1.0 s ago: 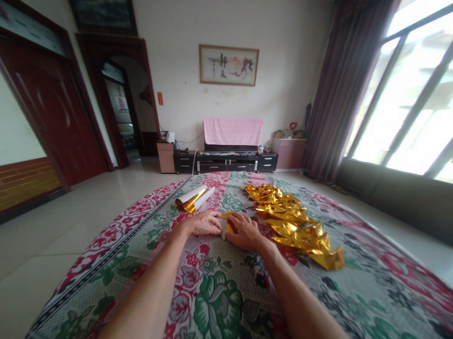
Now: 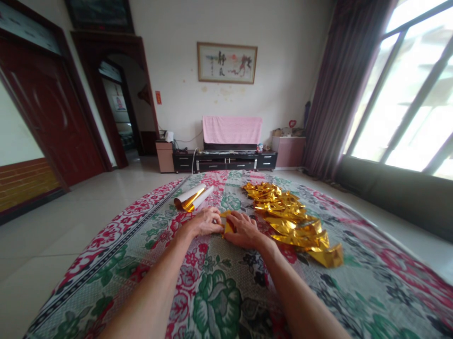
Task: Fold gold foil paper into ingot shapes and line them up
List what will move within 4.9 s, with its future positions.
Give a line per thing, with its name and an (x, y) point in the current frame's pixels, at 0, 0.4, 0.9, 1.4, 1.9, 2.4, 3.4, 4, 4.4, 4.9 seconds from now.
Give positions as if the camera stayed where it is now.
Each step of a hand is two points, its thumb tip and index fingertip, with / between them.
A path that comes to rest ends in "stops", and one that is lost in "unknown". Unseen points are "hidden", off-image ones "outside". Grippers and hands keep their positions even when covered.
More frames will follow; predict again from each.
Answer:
right hand: (224, 233)/(224, 220) (225, 234)/(224, 220) (225, 235)/(224, 220) (226, 235)/(224, 220) (227, 235)/(224, 221) (227, 234)/(224, 221) (227, 235)/(225, 224) (227, 236)/(223, 229) stops

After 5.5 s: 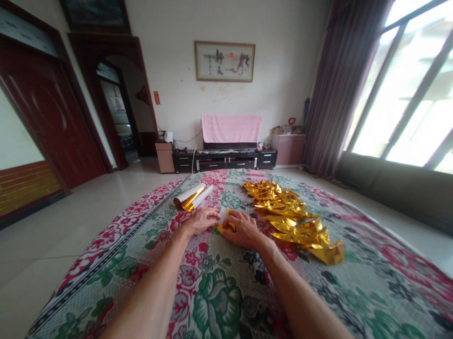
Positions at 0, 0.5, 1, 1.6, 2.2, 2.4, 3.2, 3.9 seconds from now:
right hand: (223, 233)/(223, 228) (224, 233)/(224, 228) (224, 224)/(224, 224) (230, 232)/(223, 228) (226, 231)/(224, 227) (227, 230)/(225, 227) (221, 235)/(217, 237) (222, 232)/(219, 236)

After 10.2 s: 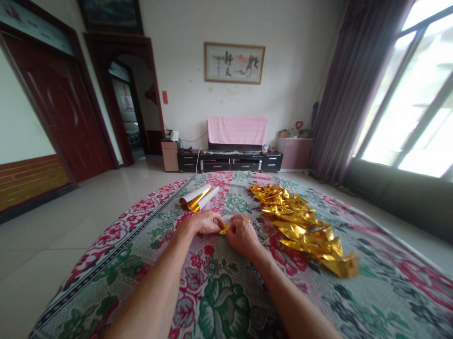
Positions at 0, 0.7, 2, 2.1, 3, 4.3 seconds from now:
gold foil paper sheet with white backing: (226, 225) (226, 226) (227, 226) (226, 226) (232, 224) (237, 227)
left hand: (219, 230)/(223, 229) (223, 233)/(223, 229) (221, 233)/(222, 229) (220, 232)/(222, 228) (226, 228)/(226, 226) (235, 230)/(237, 233)
right hand: (233, 230)/(231, 234) (233, 230)/(228, 230) (237, 233)/(230, 231) (236, 235)/(230, 233) (244, 228)/(238, 231) (247, 233)/(239, 233)

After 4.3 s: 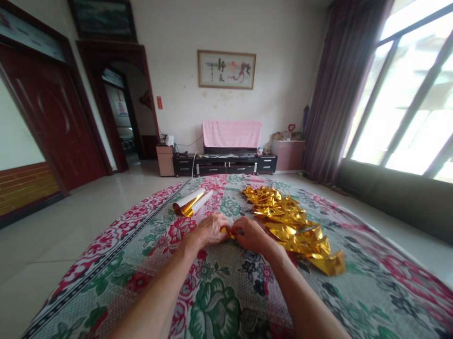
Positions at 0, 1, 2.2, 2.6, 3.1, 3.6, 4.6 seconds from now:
right hand: (240, 236)/(231, 236) (247, 225)/(241, 220) (238, 227)/(238, 230) (237, 229)/(231, 232) stops

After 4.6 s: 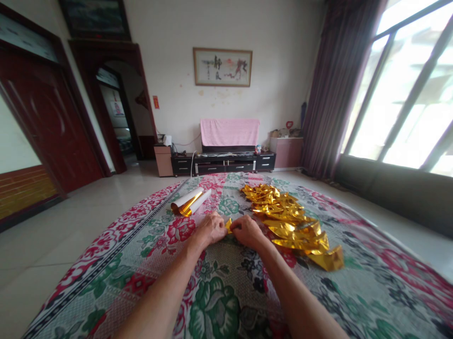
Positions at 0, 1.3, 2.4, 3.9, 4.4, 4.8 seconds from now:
left hand: (222, 226)/(222, 230) (218, 226)/(219, 232) (223, 230)/(225, 231) (206, 216)/(211, 214) (210, 223)/(217, 219) (208, 230)/(215, 232)

